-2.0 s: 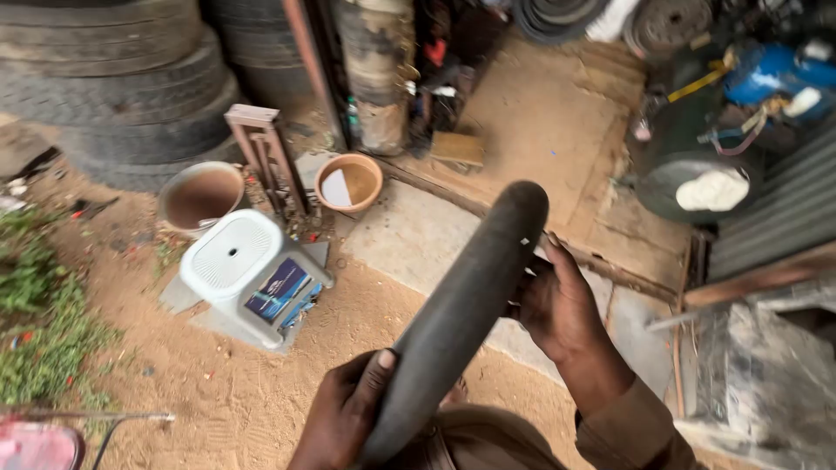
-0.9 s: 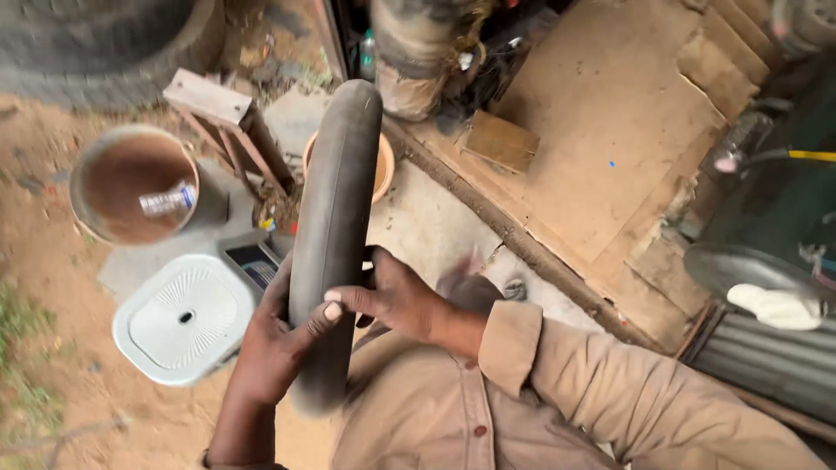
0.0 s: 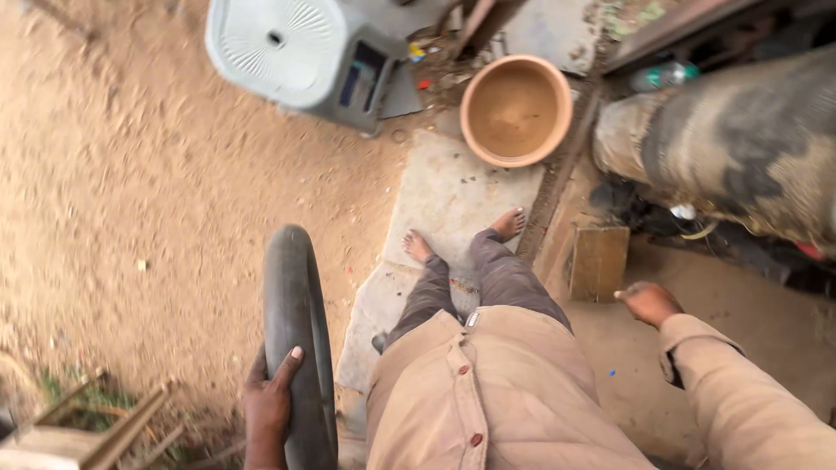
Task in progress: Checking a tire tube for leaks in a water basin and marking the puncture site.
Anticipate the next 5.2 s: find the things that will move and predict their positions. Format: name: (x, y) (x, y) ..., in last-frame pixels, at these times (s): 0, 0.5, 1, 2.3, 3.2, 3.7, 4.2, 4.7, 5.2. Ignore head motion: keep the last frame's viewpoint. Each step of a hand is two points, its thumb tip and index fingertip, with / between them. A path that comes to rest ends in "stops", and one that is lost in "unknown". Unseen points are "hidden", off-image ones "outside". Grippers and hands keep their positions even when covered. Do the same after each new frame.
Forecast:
black rubber inner tube: (298, 346) (324, 442) (283, 459) hidden (272, 330) (194, 328) outside outside outside
left hand: (297, 351)/(274, 342) (301, 437)/(303, 434) (256, 462)/(265, 450) unknown
right hand: (609, 293)/(620, 295) (532, 261)/(539, 262) (458, 281)/(470, 279) (279, 242)/(283, 239) (294, 262)/(300, 256) (317, 282)/(322, 279) outside outside outside

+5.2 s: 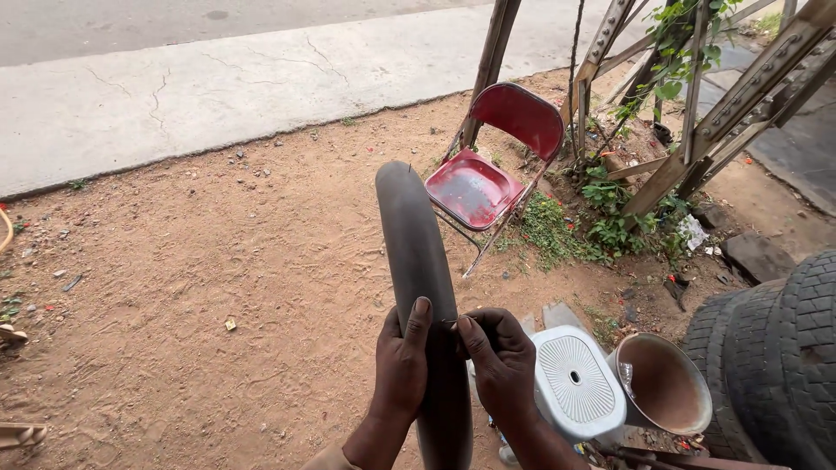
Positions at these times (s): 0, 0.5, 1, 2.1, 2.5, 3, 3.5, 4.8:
black rubber inner tube: (425, 300) (426, 303) (427, 305) (466, 303) (498, 301) (639, 436) outside hidden
small reddish marker twig: (452, 325) (451, 327) (452, 328) (475, 345) (470, 372) outside outside hidden
left hand: (418, 303)/(433, 305) (422, 306)/(435, 306) (425, 307)/(435, 308) (454, 317)/(465, 321) (466, 337)/(476, 336) outside/(574, 465) outside unknown
right hand: (467, 324)/(463, 321) (464, 330)/(464, 327) (465, 333)/(464, 330) (549, 355)/(530, 342) (543, 415)/(530, 422) outside outside outside

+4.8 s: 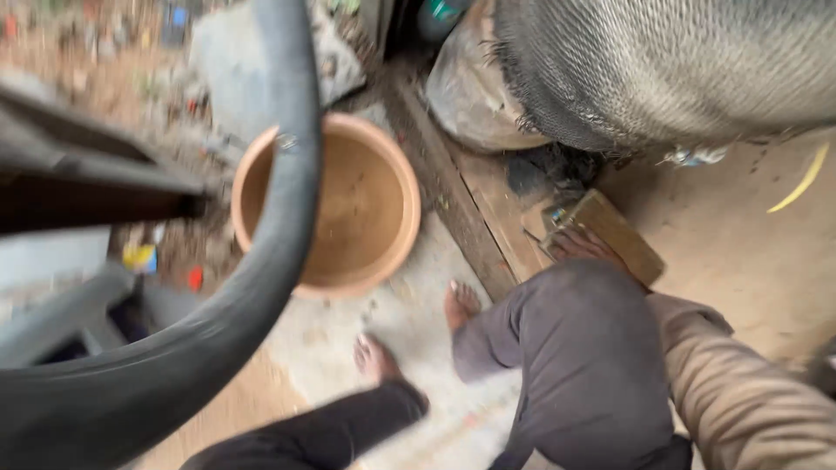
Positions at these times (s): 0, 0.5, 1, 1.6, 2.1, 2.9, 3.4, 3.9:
black rubber inner tube: hidden (71, 254) (55, 290) (8, 304) outside outside (273, 342) (280, 317)
low wooden block seat: (609, 238) (676, 308) (610, 420) hidden hidden hidden hidden hidden
small reddish marker twig: hidden (22, 270) (2, 284) outside outside hidden hidden hidden
right hand: (548, 305)/(552, 299) (565, 293)/(564, 291) (565, 306)/(561, 304) (631, 325)/(617, 308) (560, 246)/(547, 221) (376, 266)/(327, 270) (431, 215)/(402, 194) (417, 218)/(391, 208)

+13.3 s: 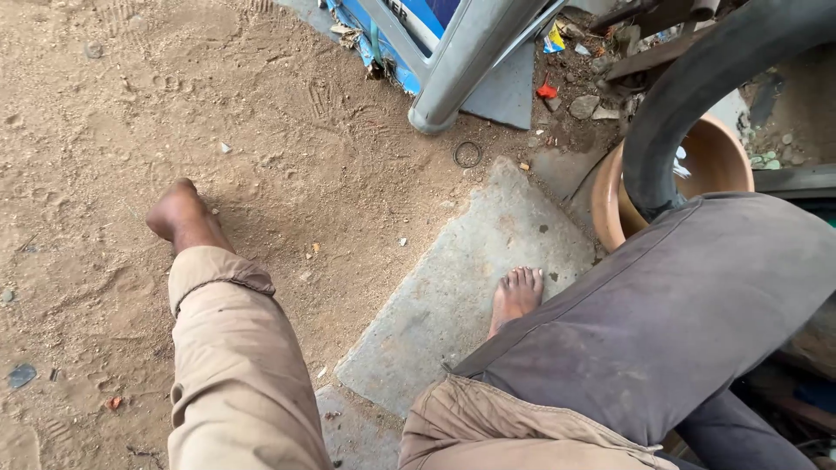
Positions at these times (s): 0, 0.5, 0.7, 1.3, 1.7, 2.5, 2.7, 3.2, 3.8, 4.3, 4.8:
black rubber inner tube: (686, 98) (686, 98) (686, 98) (686, 98) (686, 98) (686, 98) (686, 98) (693, 187) (600, 172) (643, 157) (639, 155)
small pale marker twig: hidden hidden hidden hidden hidden hidden (825, 314) outside outside hidden hidden
left hand: (175, 194)/(187, 203) (187, 185)/(194, 192) (196, 183)/(202, 192) (477, 119)/(476, 112) (728, 259)/(723, 254) (631, 252)/(618, 249) (675, 271)/(674, 265) (797, 273)/(786, 270) (669, 189)/(612, 156) outside outside

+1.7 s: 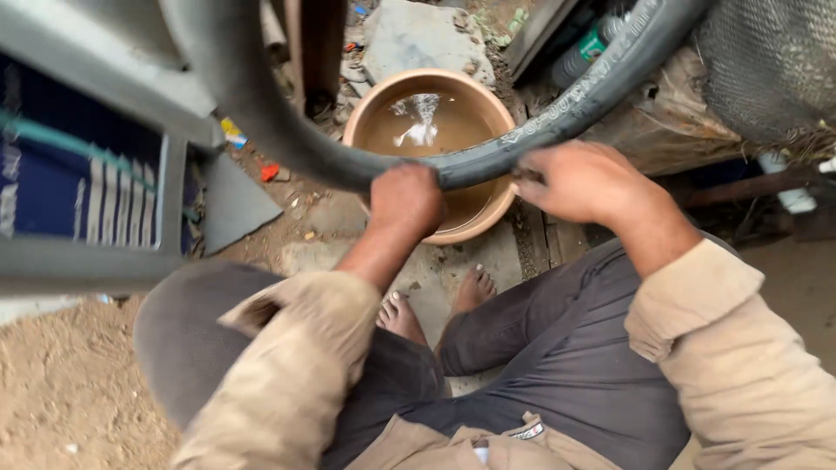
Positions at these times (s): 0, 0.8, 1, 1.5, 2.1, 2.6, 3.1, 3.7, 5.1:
black rubber inner tube: (372, 170) (372, 170) (372, 170) (390, 148) (375, 164) (314, 191) (270, 218) (300, 103) (56, 106)
small pale marker twig: hidden hidden (527, 167) (528, 158) (529, 147) hidden hidden hidden (219, 260)
left hand: (425, 197)/(425, 192) (438, 202)/(433, 205) (461, 199)/(462, 190) (483, 154)/(480, 155) (364, 170)/(318, 181) (231, 68)/(124, 0) (205, 73)/outside (233, 50)/(239, 70) (173, 288)/(140, 275)
right hand: (522, 196)/(532, 179) (538, 190)/(537, 168) (533, 177)/(530, 166) (502, 171)/(511, 165) (530, 158)/(531, 144) (524, 162)/(515, 154) (513, 181)/(504, 172) (481, 211)/(478, 202) (240, 268)/(233, 255)

